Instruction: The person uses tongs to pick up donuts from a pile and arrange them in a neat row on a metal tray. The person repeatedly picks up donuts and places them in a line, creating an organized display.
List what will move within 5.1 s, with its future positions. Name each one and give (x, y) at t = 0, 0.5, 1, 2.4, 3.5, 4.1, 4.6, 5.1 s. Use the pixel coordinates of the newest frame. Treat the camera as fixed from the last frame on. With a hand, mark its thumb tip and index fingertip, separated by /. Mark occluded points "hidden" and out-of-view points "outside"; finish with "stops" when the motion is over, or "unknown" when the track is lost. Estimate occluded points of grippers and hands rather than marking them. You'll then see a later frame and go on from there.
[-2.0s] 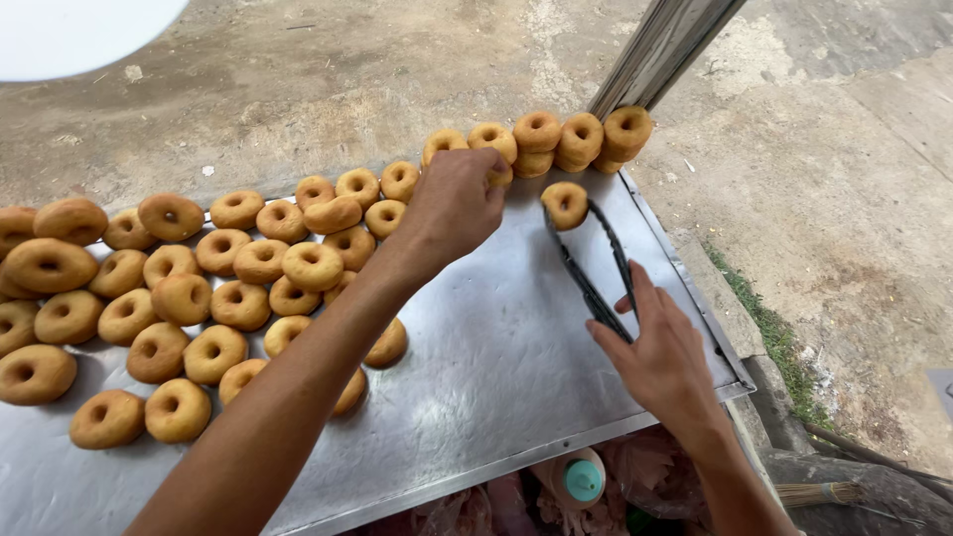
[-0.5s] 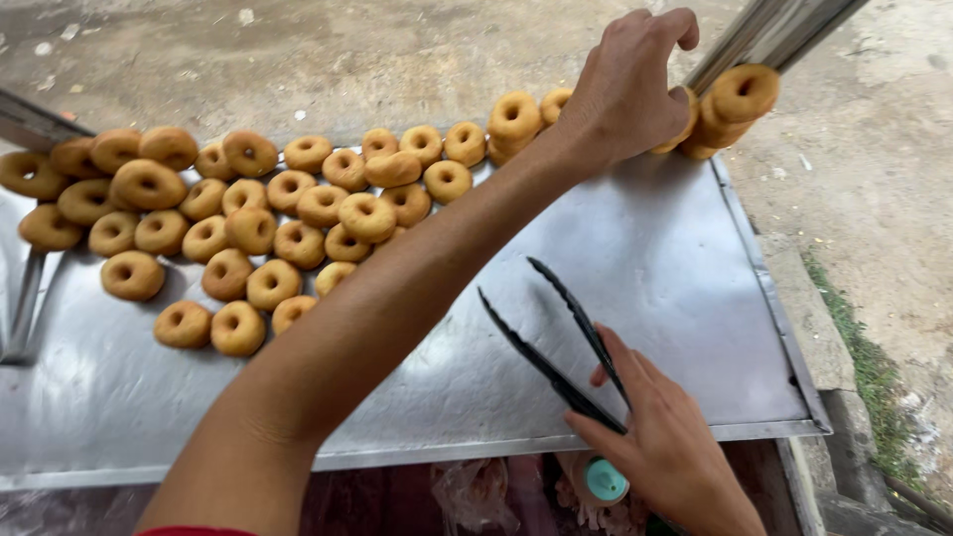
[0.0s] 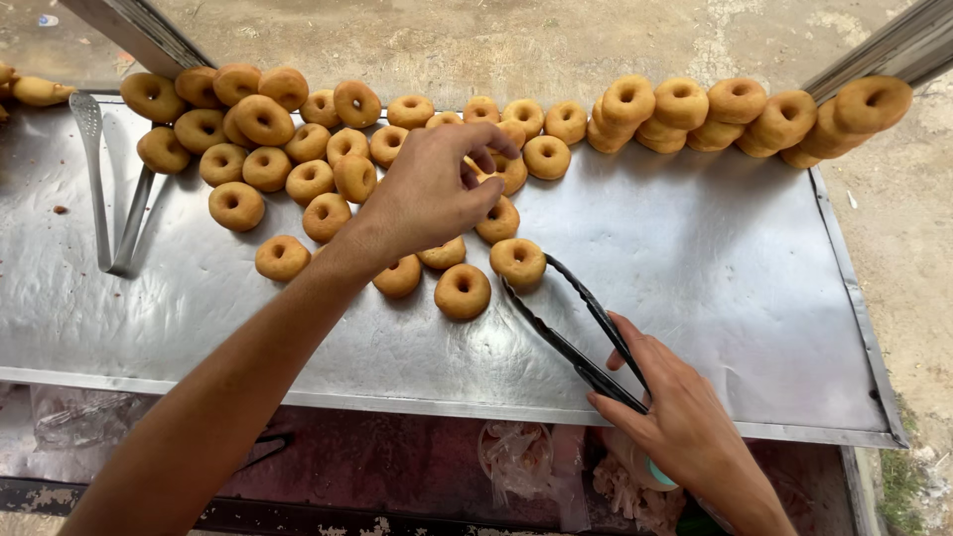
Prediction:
black tongs: (584, 339) (548, 311) (589, 379) (604, 317) (824, 273) (835, 274) (849, 292) (845, 288)
golden donut: (518, 262) (499, 229) (527, 237) (576, 219) (865, 157) (865, 154) (859, 161) (860, 173)
golden donut: (497, 220) hidden hidden (577, 240) (845, 179) (844, 178) (835, 186) (833, 190)
golden donut: (463, 292) (463, 292) (463, 292) (563, 246) (786, 189) (798, 195) (809, 201) (809, 201)
left hand: (495, 180)/(507, 157) (496, 227)/(489, 211) (517, 248)/(525, 226) (579, 208)/(563, 194) (847, 173)/(822, 148) (851, 175)/(830, 152) (842, 180)/(828, 158) (828, 175)/(830, 151)
right hand: (587, 398)/(614, 312) (549, 367)/(587, 280) (583, 443)/(626, 347) (604, 379)/(651, 312) (800, 329)/(879, 281) (803, 331)/(892, 280) (822, 353)/(910, 298) (813, 347)/(901, 295)

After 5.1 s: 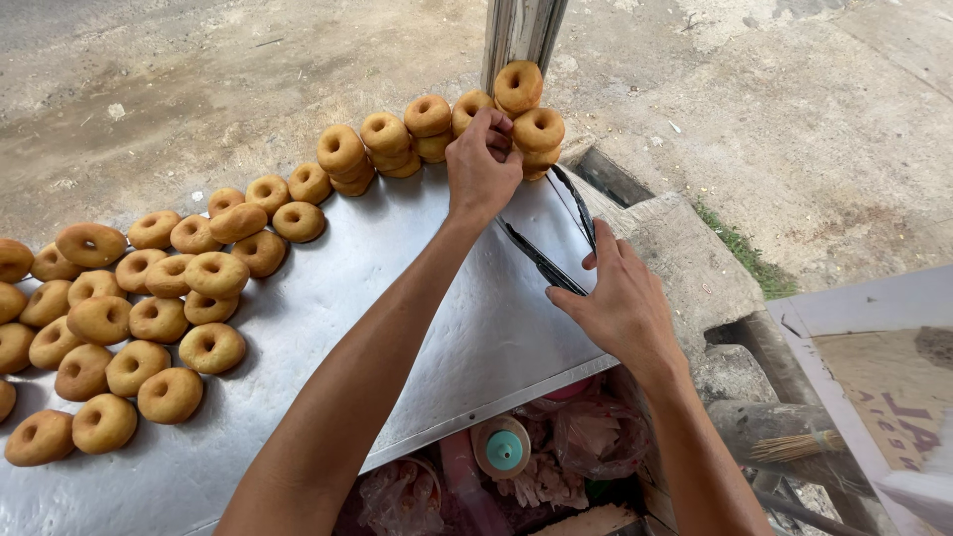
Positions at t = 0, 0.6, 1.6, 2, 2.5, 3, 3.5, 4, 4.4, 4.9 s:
black tongs: (557, 238) (542, 287) (250, 416) (244, 428) (296, 315) (279, 306) (255, 407) (281, 317) (269, 349) (245, 401)
golden donut: (213, 347) (213, 347) (117, 391) (75, 424) stops
golden donut: (216, 274) (216, 274) (216, 274) (216, 274) (216, 274) (204, 274) (145, 369) stops
golden donut: (211, 305) (211, 305) (211, 305) (211, 305) (211, 305) (211, 305) (211, 305) (211, 305) (158, 321) (174, 339)
left hand: (519, 150)/(507, 132) (504, 154)/(496, 132) (108, 398)/(108, 390) (150, 391)/(136, 386) (151, 388)/(138, 382) (155, 386)/(146, 376) (134, 366)/(136, 370) (140, 366)/(140, 369) (141, 362)/(130, 360) (127, 354)/(148, 355)
right hand: (551, 297)/(601, 226) (533, 338)/(575, 264) (270, 477)/(280, 376) (273, 486)/(291, 377) (309, 370)/(325, 287) (298, 357)/(312, 295) (289, 477)/(298, 373) (315, 365)/(313, 290) (289, 414)/(307, 329) (285, 469)/(284, 354)

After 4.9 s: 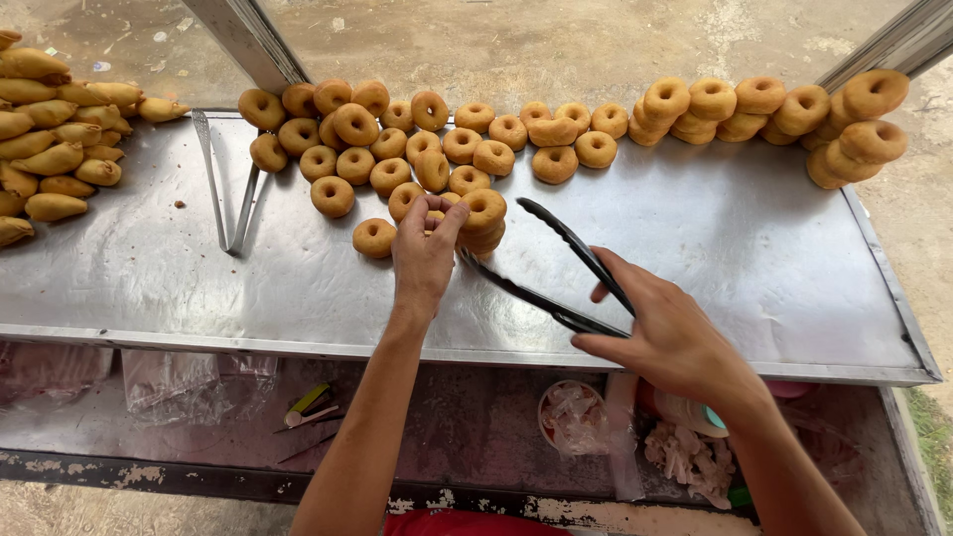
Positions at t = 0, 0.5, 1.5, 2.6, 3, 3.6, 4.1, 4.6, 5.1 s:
black tongs: (551, 277) (602, 304) (818, 246) (900, 194) (869, 194) (848, 243) (863, 236) (806, 289) (579, 212)
golden donut: (479, 247) (573, 254) (786, 171) stops
golden donut: (481, 237) (571, 241) (802, 157) stops
golden donut: (484, 225) (568, 227) (822, 141) (822, 141) (822, 141) (820, 136) (815, 137) (823, 141) (823, 141)
golden donut: (481, 208) (571, 208) (845, 119) (846, 116) (821, 83) stops
left hand: (463, 204)/(457, 214) (549, 202)/(539, 213) (847, 95)/(789, 117) (827, 99)/(802, 110) (782, 86)/(775, 83) (801, 157)/(791, 135) (801, 156)/(793, 133) (813, 146)/(811, 122) (531, 173)/(526, 159)
right hand: (578, 344)/(590, 251) (617, 363)/(649, 298) (800, 292)/(853, 248) (885, 254)/(942, 201) (849, 246)/(901, 194) (828, 295)/(894, 246) (844, 292)/(916, 242) (792, 338)/(829, 282) (575, 265)/(619, 208)

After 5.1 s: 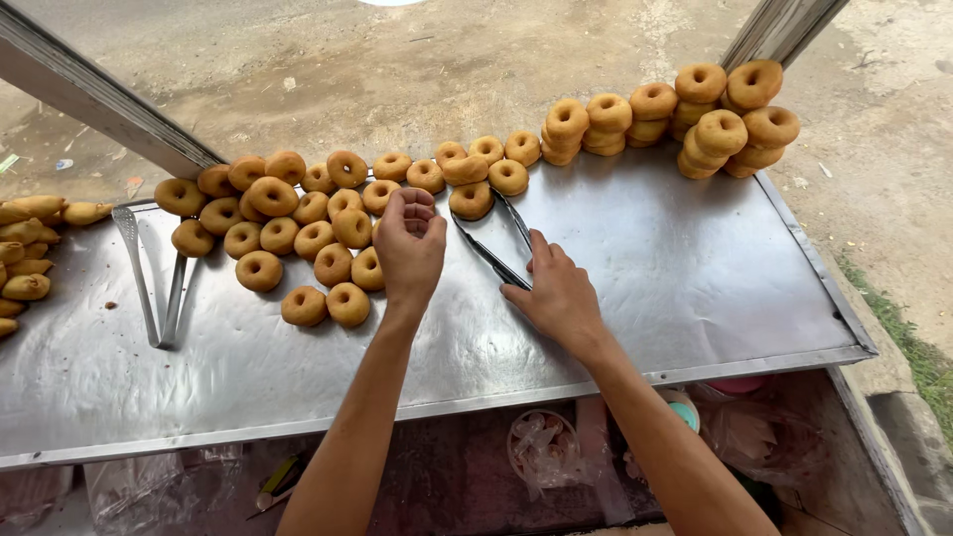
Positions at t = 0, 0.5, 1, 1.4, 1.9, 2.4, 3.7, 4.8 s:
black tongs: (499, 243) (640, 217) (695, 161) (699, 190) (462, 340) (377, 349) (431, 263) (678, 230)
golden donut: (471, 199) (608, 155) (663, 92) stops
golden donut: (348, 304) (348, 304) (348, 304) (348, 304) (348, 304) (326, 300) hidden (645, 182)
golden donut: (369, 268) (369, 268) (369, 268) (369, 268) (369, 268) (369, 268) (369, 268) (646, 168)
golden donut: (392, 238) (392, 238) (392, 238) (392, 238) (392, 238) (392, 238) (367, 234) (650, 147)
left hand: (440, 215)/(433, 203) (553, 171)/(548, 158) (636, 115)/(634, 96) (650, 107)/(646, 78) (422, 278)/(418, 253) (323, 307)/(319, 304) (339, 247)/(354, 255) (638, 134)/(623, 161)
right hand: (503, 294)/(537, 232) (632, 273)/(680, 213) (667, 215)/(728, 161) (684, 244)/(745, 187) (468, 383)/(476, 312) (393, 401)/(411, 324) (454, 313)/(455, 251) (677, 284)/(720, 226)

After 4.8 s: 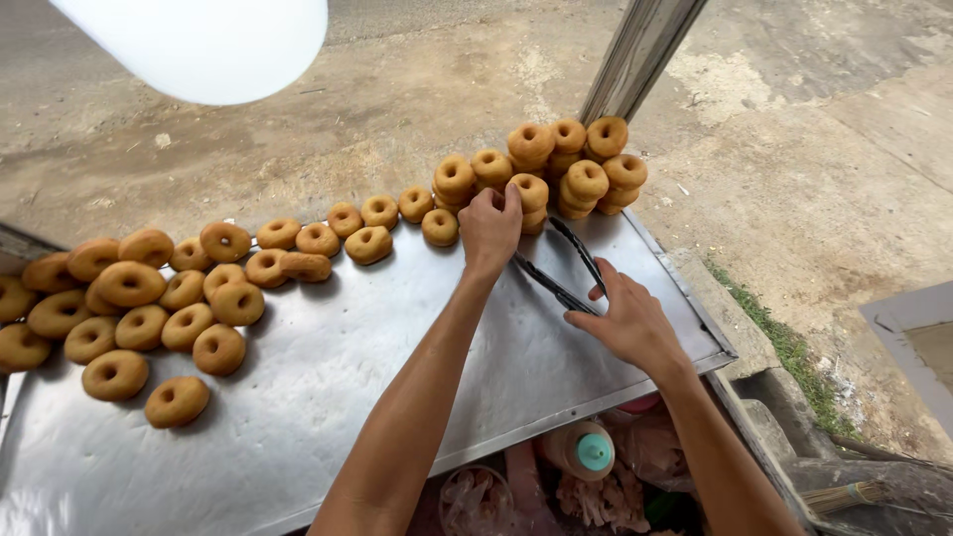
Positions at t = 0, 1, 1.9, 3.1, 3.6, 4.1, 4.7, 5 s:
black tongs: (563, 268) (487, 286) (669, 214) (427, 282) (511, 294) (621, 240) (609, 264) (550, 309)
golden donut: (368, 244) (368, 244) (368, 244) hidden (475, 239) (603, 164) (597, 158) (592, 165)
golden donut: (527, 192) (546, 186) stops
golden donut: (439, 226) (439, 226) (640, 143) (636, 161) stops
left hand: (515, 181)/(507, 205) (509, 164)/(501, 172) (637, 151)/(627, 139) (376, 225)/(377, 208) (432, 250)/(432, 236) (596, 175)/(580, 159) (570, 166)/(577, 151) (523, 185)/(530, 162)
right hand: (568, 319)/(598, 260) (488, 327)/(517, 266) (650, 258)/(699, 207) (431, 333)/(447, 269) (512, 338)/(543, 277) (594, 281)/(646, 243) (594, 306)/(640, 257) (547, 360)/(574, 312)

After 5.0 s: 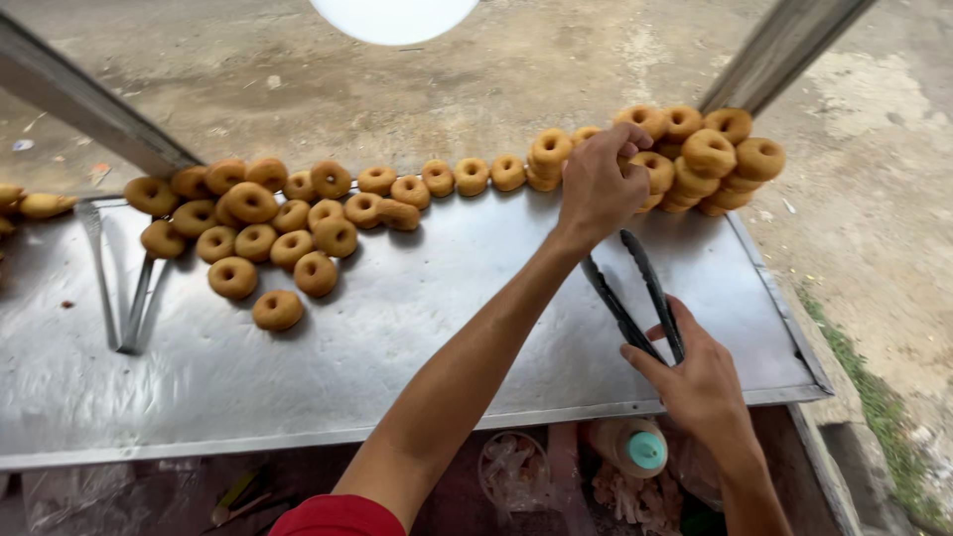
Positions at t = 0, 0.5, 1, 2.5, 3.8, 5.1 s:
black tongs: (633, 298) (427, 252) (578, 231) (430, 251) (444, 252) (367, 317)
golden donut: (398, 214) (401, 211) (553, 164) (583, 134) stops
left hand: (630, 164)/(642, 141) (359, 234)/(362, 214) (517, 198)/(507, 171) (352, 155)/(357, 142) (416, 198)/(408, 184) (239, 288)/(244, 273)
right hand: (621, 349)/(657, 306) (435, 297)/(452, 249) (582, 241)/(572, 248) (422, 290)/(463, 244) (439, 298)/(478, 251) (373, 373)/(394, 312)

